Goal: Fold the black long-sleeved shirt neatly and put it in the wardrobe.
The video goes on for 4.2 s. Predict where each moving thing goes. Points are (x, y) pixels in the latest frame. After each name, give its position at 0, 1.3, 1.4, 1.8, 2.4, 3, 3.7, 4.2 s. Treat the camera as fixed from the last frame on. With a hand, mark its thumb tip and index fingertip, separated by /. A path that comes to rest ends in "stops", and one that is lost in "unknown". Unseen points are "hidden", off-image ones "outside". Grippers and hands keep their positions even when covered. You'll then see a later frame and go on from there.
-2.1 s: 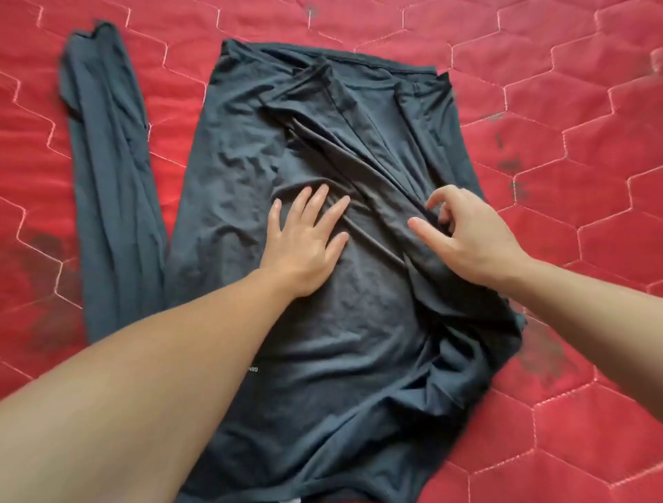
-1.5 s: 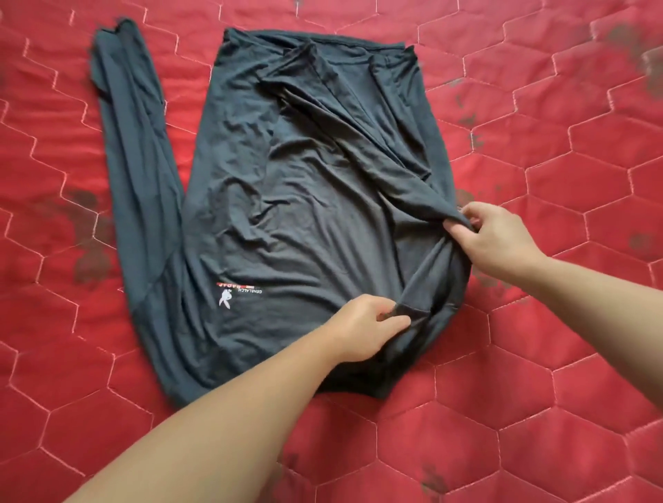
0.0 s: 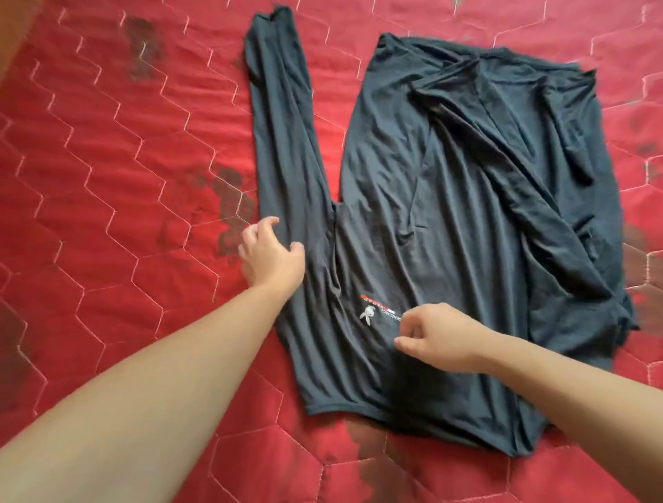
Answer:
black long-sleeved shirt: (456, 233) (450, 222) (452, 220) (453, 218) (449, 216) (452, 213) (469, 211) (475, 195)
left hand: (292, 243)/(277, 223) (360, 248)/(368, 224) (368, 204)/(368, 199) (364, 200)/(358, 202) (327, 174)/(302, 197) (331, 170)/(304, 196) (449, 152)/(446, 116) (454, 144)/(421, 106)
right hand: (393, 341)/(412, 348) (429, 154)/(448, 158) (418, 170)/(451, 136) (488, 96)/(475, 94) (536, 79)/(522, 81) (513, 113)/(510, 111) (497, 116)/(507, 90) (584, 99)/(601, 69)

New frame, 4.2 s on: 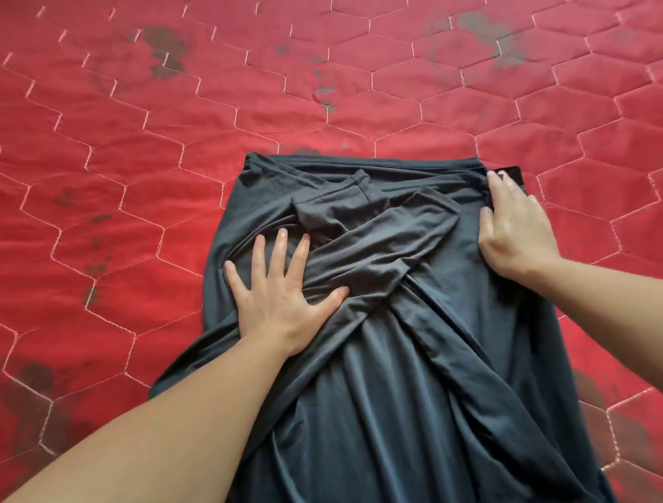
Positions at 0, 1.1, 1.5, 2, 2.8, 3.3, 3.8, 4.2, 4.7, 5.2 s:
black long-sleeved shirt: (388, 337) (389, 307) (372, 305) (360, 298) (384, 310) (384, 329) (375, 479) outside outside outside
left hand: (346, 287)/(303, 234) (343, 282)/(304, 228) (342, 283)/(304, 229) (340, 287)/(307, 236) (337, 280)/(301, 226) (340, 283)/(305, 232) (350, 346)/(296, 314) (245, 484)/(242, 411) outside outside
right hand: (484, 208)/(492, 172) (377, 155)/(373, 153) (270, 168)/(287, 167) (240, 135)/(245, 140) (355, 216)/(353, 180) (352, 203)/(355, 193) (368, 440)/(344, 415) outside/(442, 495) outside outside

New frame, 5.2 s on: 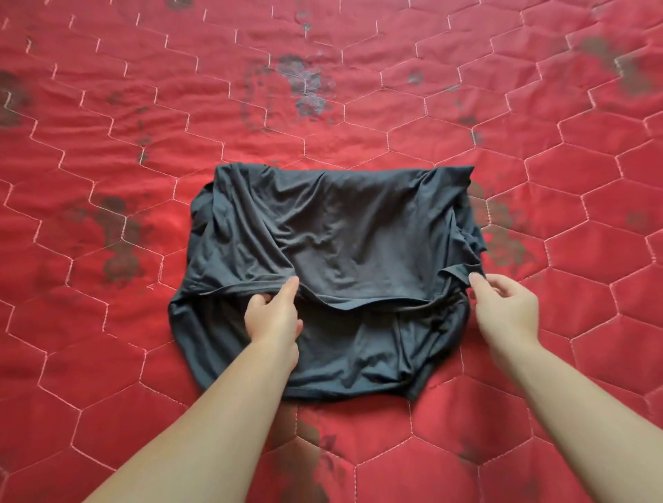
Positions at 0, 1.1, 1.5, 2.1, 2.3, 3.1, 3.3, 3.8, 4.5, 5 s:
black long-sleeved shirt: (331, 275) (340, 272) (333, 277) (340, 274) (332, 280) (275, 287) (275, 289) (290, 290) (319, 283) (325, 288)
left hand: (293, 276)/(287, 294) (412, 316)/(410, 307) (410, 365)/(411, 350) (216, 303)/(225, 292) (195, 339)/(203, 325) (195, 280)/(188, 300) (192, 286)/(177, 302) (199, 287)/(183, 306) (227, 352)/(224, 355) (249, 412)/(243, 380)
right hand: (468, 273)/(466, 288) (482, 300)/(489, 315) (476, 329)/(480, 328) (296, 334)/(294, 295) (281, 339)/(266, 304) (198, 183)/(211, 197) (192, 189)/(209, 205) (197, 259)/(181, 231) (381, 374)/(378, 346) (397, 408)/(392, 358)

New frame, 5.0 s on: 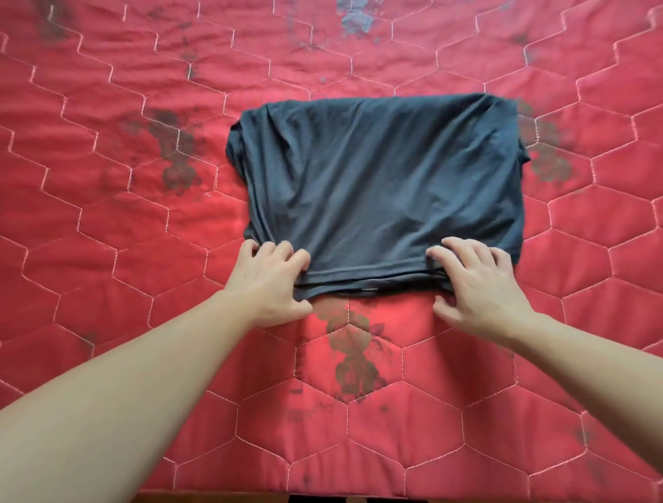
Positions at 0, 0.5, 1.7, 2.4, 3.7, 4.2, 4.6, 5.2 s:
black long-sleeved shirt: (378, 192) (383, 196) (313, 190) (308, 206) (298, 198) stops
left hand: (306, 300)/(298, 276) (315, 288)/(290, 283) (296, 179)/(314, 193) (279, 205)/(289, 207) (279, 251)/(277, 250) (294, 275)/(301, 269) (285, 235)/(274, 243) (253, 248)/(254, 232)
right hand: (441, 302)/(436, 260) (438, 285)/(454, 279) (275, 251)/(285, 230) (291, 76)/(292, 84) (252, 133)/(249, 142) (241, 143)/(253, 141) (242, 143)/(247, 136) (229, 140)/(244, 139)

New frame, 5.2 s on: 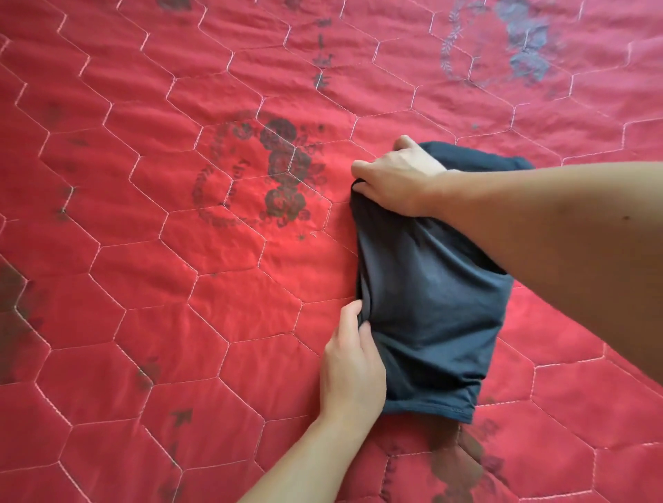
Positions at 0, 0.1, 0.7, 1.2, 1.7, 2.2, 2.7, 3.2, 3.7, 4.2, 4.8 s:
black long-sleeved shirt: (430, 280) (431, 279) (436, 277) (428, 278) (439, 280) (428, 315) (413, 340) (408, 340) (410, 341) (410, 343) (400, 334)
left hand: (362, 322)/(363, 299) (362, 317)/(367, 308) (426, 272)/(398, 228) (470, 165)/(439, 193) (484, 176)/(469, 201) (384, 262)/(402, 261) (327, 382)/(352, 342) (353, 304)/(336, 286) (336, 301)/(350, 314) (369, 284)/(385, 285) (380, 231)/(379, 247)
right hand: (355, 178)/(370, 180) (360, 175)/(380, 180) (470, 199)/(508, 164) (525, 194)/(514, 203) (538, 195)/(528, 193) (504, 342)/(504, 276) (425, 444)/(405, 383) (406, 429)/(410, 407) (398, 409)/(416, 404) (414, 347)/(431, 313) (471, 310)/(494, 300)

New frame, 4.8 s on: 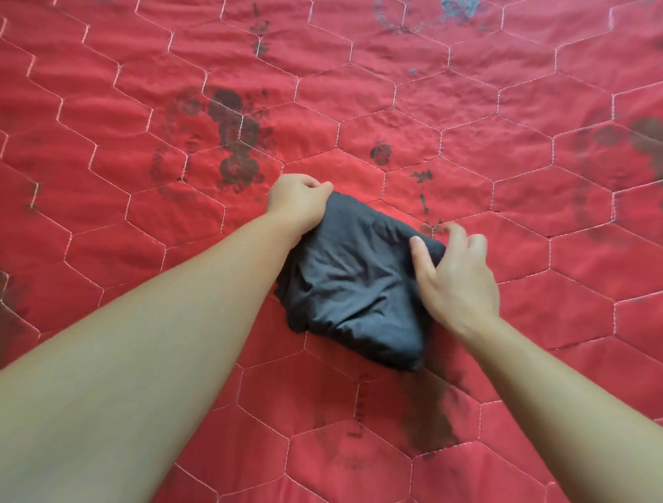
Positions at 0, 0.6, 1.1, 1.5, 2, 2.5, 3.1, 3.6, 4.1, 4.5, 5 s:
black long-sleeved shirt: (359, 275) (361, 276) (369, 278) (365, 277) (369, 273) (375, 281) (381, 308) (377, 301) hidden hidden hidden
left hand: (329, 182)/(330, 196) (333, 250)/(306, 283) (317, 285)/(312, 271) (303, 291)/(283, 276) (365, 256)/(355, 211) (342, 249)/(311, 236) (338, 256)/(337, 286) (313, 244)/(325, 278) unknown
right hand: (419, 240)/(443, 231) (373, 282)/(387, 250) (404, 308)/(422, 333) (409, 329)/(414, 324) (382, 286)/(408, 248) (398, 269)/(425, 290) (435, 269)/(438, 295) (441, 242)/(428, 260) unknown

